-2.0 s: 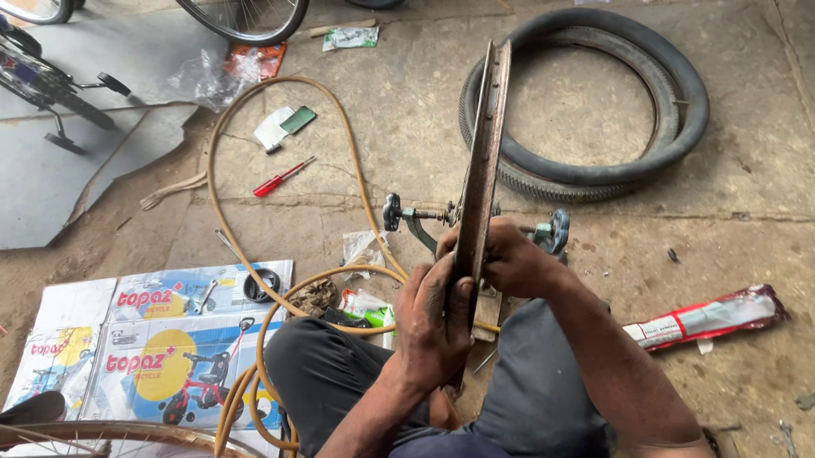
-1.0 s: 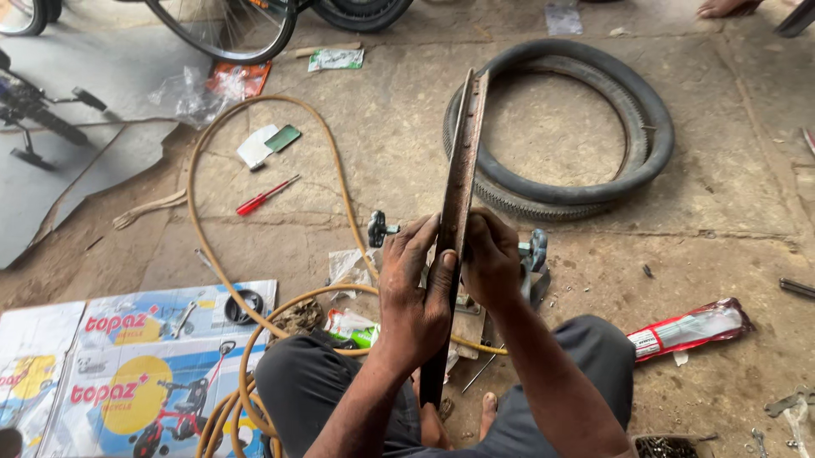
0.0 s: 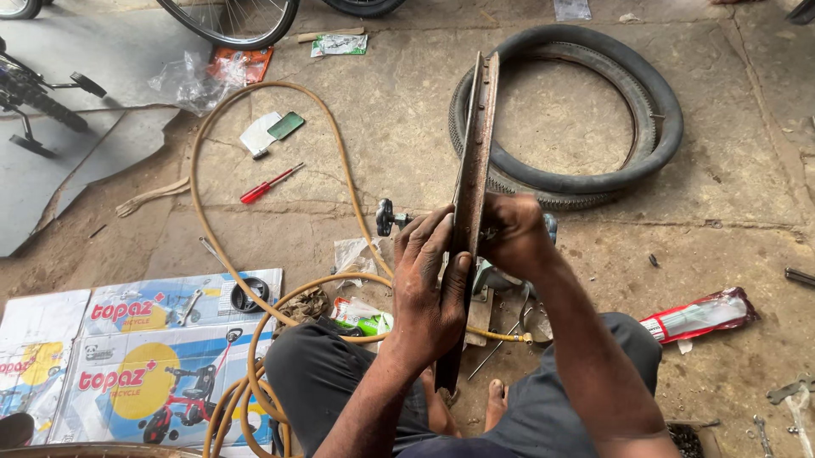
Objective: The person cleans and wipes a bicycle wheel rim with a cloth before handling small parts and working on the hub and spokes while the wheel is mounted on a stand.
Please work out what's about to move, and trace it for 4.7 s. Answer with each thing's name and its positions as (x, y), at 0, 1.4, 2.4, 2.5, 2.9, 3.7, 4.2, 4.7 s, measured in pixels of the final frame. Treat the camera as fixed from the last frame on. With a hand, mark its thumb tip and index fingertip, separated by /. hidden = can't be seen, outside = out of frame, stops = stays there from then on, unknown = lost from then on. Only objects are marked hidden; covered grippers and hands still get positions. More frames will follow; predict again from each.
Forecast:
rusty spoked bicycle wheel: (469, 210) (455, 210) (449, 209) (452, 210) (467, 214) (471, 218) (459, 207) (443, 201)
left hand: (463, 255)/(450, 216) (457, 234)/(446, 196) (450, 259)/(441, 222) (452, 262)/(444, 224) (460, 266)/(453, 229) (477, 235)/(467, 196) (463, 233)/(452, 202) (441, 223)/(432, 196)
right hand: (456, 233)/(461, 224) (485, 214)/(461, 197) (442, 256)/(454, 246) (445, 238)/(459, 235) (480, 253)/(480, 247) (486, 238)/(494, 220) (484, 210)/(474, 195) (463, 204)/(456, 188)

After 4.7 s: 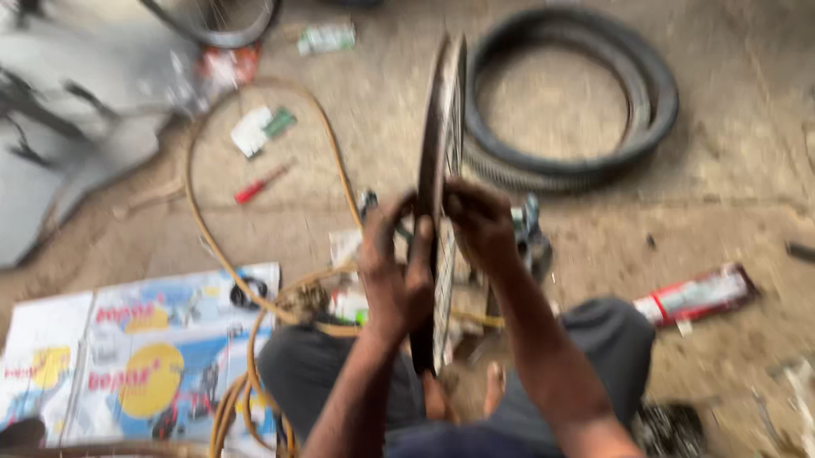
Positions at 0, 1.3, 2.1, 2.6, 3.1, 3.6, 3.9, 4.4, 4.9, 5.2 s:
rusty spoked bicycle wheel: (436, 197) (473, 220) (461, 233) (461, 233) (462, 236) (455, 235) (461, 237) (456, 237) (468, 238) (453, 227)
left hand: (421, 222)/(411, 196) (476, 206)/(474, 177) (387, 319)/(387, 317) (409, 348)/(404, 341) (430, 374)/(433, 351) (438, 383)/(441, 357) (432, 382)/(439, 354) (432, 383)/(438, 353) (438, 383)/(444, 360) (444, 358)/(436, 328)
right hand: (449, 201)/(443, 185) (547, 213)/(536, 204) (466, 287)/(478, 275) (468, 277)/(479, 279) (468, 269)/(481, 282) (465, 271)/(480, 277) (467, 270)/(481, 279) (463, 273)/(481, 282) (473, 268)/(481, 285) (463, 280)/(483, 280)

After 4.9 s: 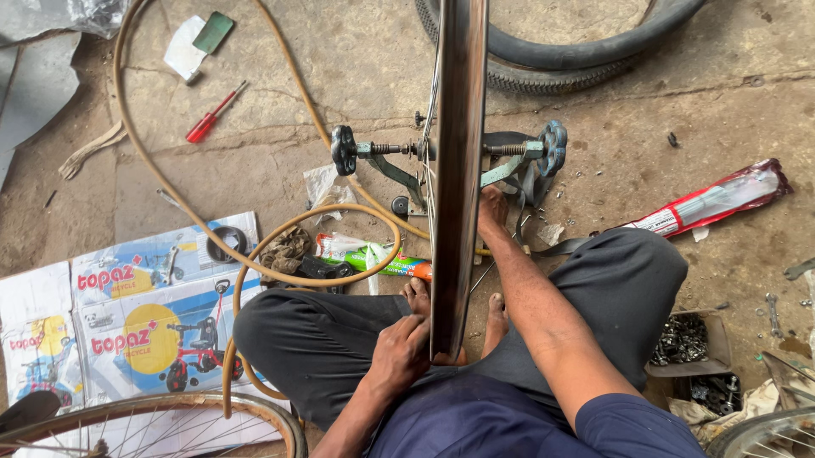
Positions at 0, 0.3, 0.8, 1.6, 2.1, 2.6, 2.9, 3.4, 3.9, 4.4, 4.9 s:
rusty spoked bicycle wheel: (456, 153) (432, 154) (427, 151) (422, 150) (415, 149) (421, 148) (420, 147) (409, 149) (406, 146) (399, 149) (396, 148)
left hand: (433, 342)/(436, 320) (427, 362)/(412, 331) (437, 345)/(429, 326) (432, 318)/(432, 307) (433, 355)/(430, 345) (440, 351)/(433, 342) (432, 333)/(431, 327) (436, 296)/(443, 274) (437, 283)/(444, 266) (439, 343)/(439, 316) (442, 268)/(435, 257)
right hand: (465, 186)/(476, 203) (455, 200)/(478, 196) (453, 201)/(480, 192) (452, 202)/(477, 193) (452, 200)/(477, 192) (453, 200)/(479, 193) (453, 198)/(480, 190) (452, 199)/(477, 188) (451, 198)/(477, 191) (454, 203)/(475, 196) (480, 209)/(474, 198)

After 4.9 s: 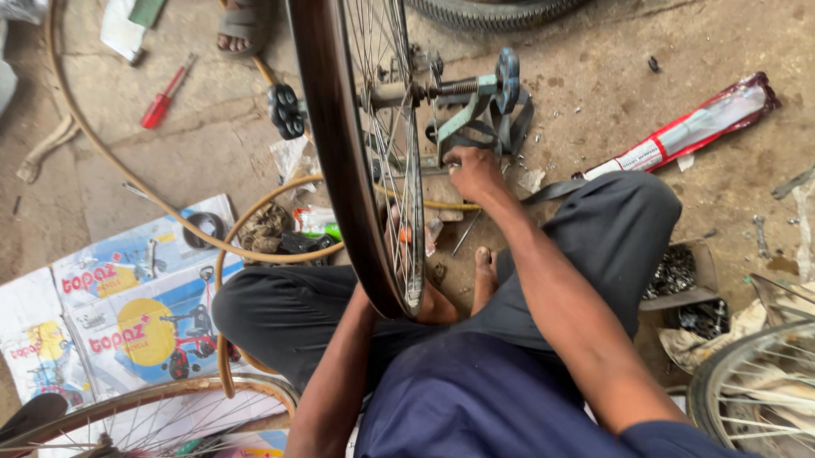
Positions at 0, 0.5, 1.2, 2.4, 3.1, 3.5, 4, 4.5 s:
rusty spoked bicycle wheel: (362, 114) (357, 139) (356, 140) (385, 136) (369, 140) (395, 136) (374, 136) (362, 105)
small metal spoke key: (453, 165) (429, 243) (423, 245) hidden hidden hidden hidden hidden
left hand: (417, 236)/(409, 226) (409, 221)/(406, 212) (419, 262)/(407, 238) (408, 276)/(420, 273) (421, 278)/(419, 268) (415, 270)/(422, 269) (430, 267)/(420, 259) (350, 300)/(379, 249)
right hand: (454, 170)/(447, 159) (431, 244)/(427, 233) (419, 254)/(419, 244) (411, 333)/(422, 313) (398, 339)/(407, 316) (420, 332)/(427, 316) (422, 322)/(415, 305) (393, 254)/(383, 223)

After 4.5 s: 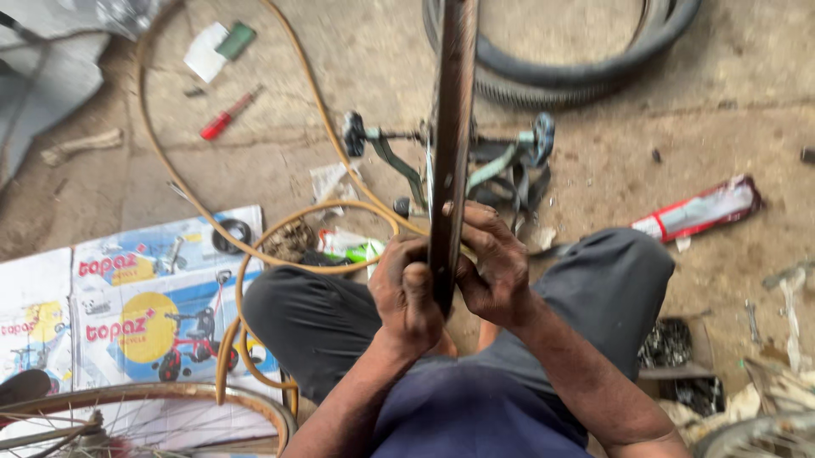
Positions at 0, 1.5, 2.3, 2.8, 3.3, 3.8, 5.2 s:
rusty spoked bicycle wheel: (451, 137) (438, 120) (443, 118) (426, 130) (453, 139) (469, 150) (429, 173)
left hand: (418, 271)/(436, 248) (424, 160)/(414, 125) (428, 140)/(420, 103) (376, 146)/(378, 114) (419, 251)/(443, 248) (450, 295)/(455, 287) (442, 261)/(448, 246)
right hand: (445, 254)/(446, 224) (431, 167)/(440, 159) (470, 128)/(440, 126) (429, 157)/(455, 151) (439, 281)/(430, 269) (460, 301)/(452, 282) (455, 273)/(447, 265)

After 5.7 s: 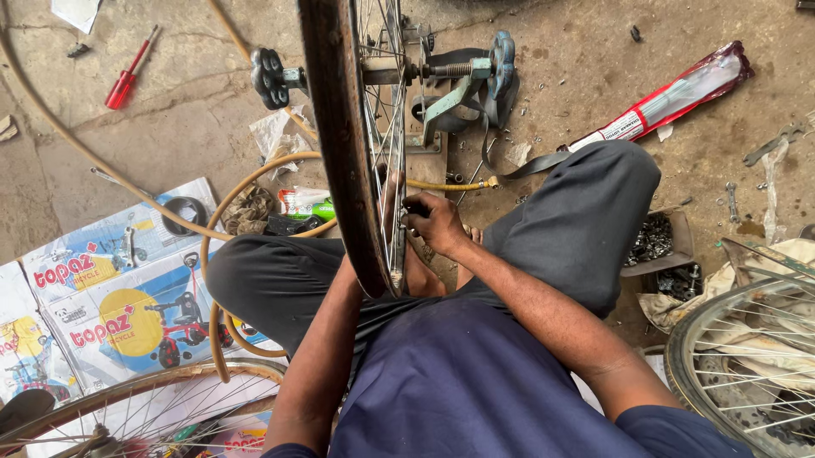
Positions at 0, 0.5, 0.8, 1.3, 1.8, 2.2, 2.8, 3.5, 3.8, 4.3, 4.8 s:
rusty spoked bicycle wheel: (354, 104) (373, 109) (382, 105) (378, 102) (389, 100) (399, 99) (390, 102) (390, 106) (388, 102) (387, 105) (379, 103)
small metal spoke key: (406, 212) (411, 218) hidden hidden hidden hidden (422, 227) (424, 209) (424, 201) (421, 210) hidden
left hand: (393, 212)/(392, 185) (400, 226)/(401, 217) (415, 221)/(395, 226) (407, 256)/(403, 243) (380, 273)/(402, 258) (407, 218)/(400, 219) (403, 218)/(398, 217) (397, 231)/(390, 218) (400, 232)/(399, 225) (391, 224)/(390, 215) (386, 248)/(402, 246)
right hand: (405, 220)/(404, 204) (409, 225)/(408, 217) (424, 272)/(426, 255) (405, 313)/(413, 293) (394, 311)/(397, 292) (430, 297)/(427, 287) (426, 237)/(420, 216) (411, 214)/(405, 207) (424, 200)/(419, 191) (408, 214)/(405, 210) (408, 222)/(405, 218)

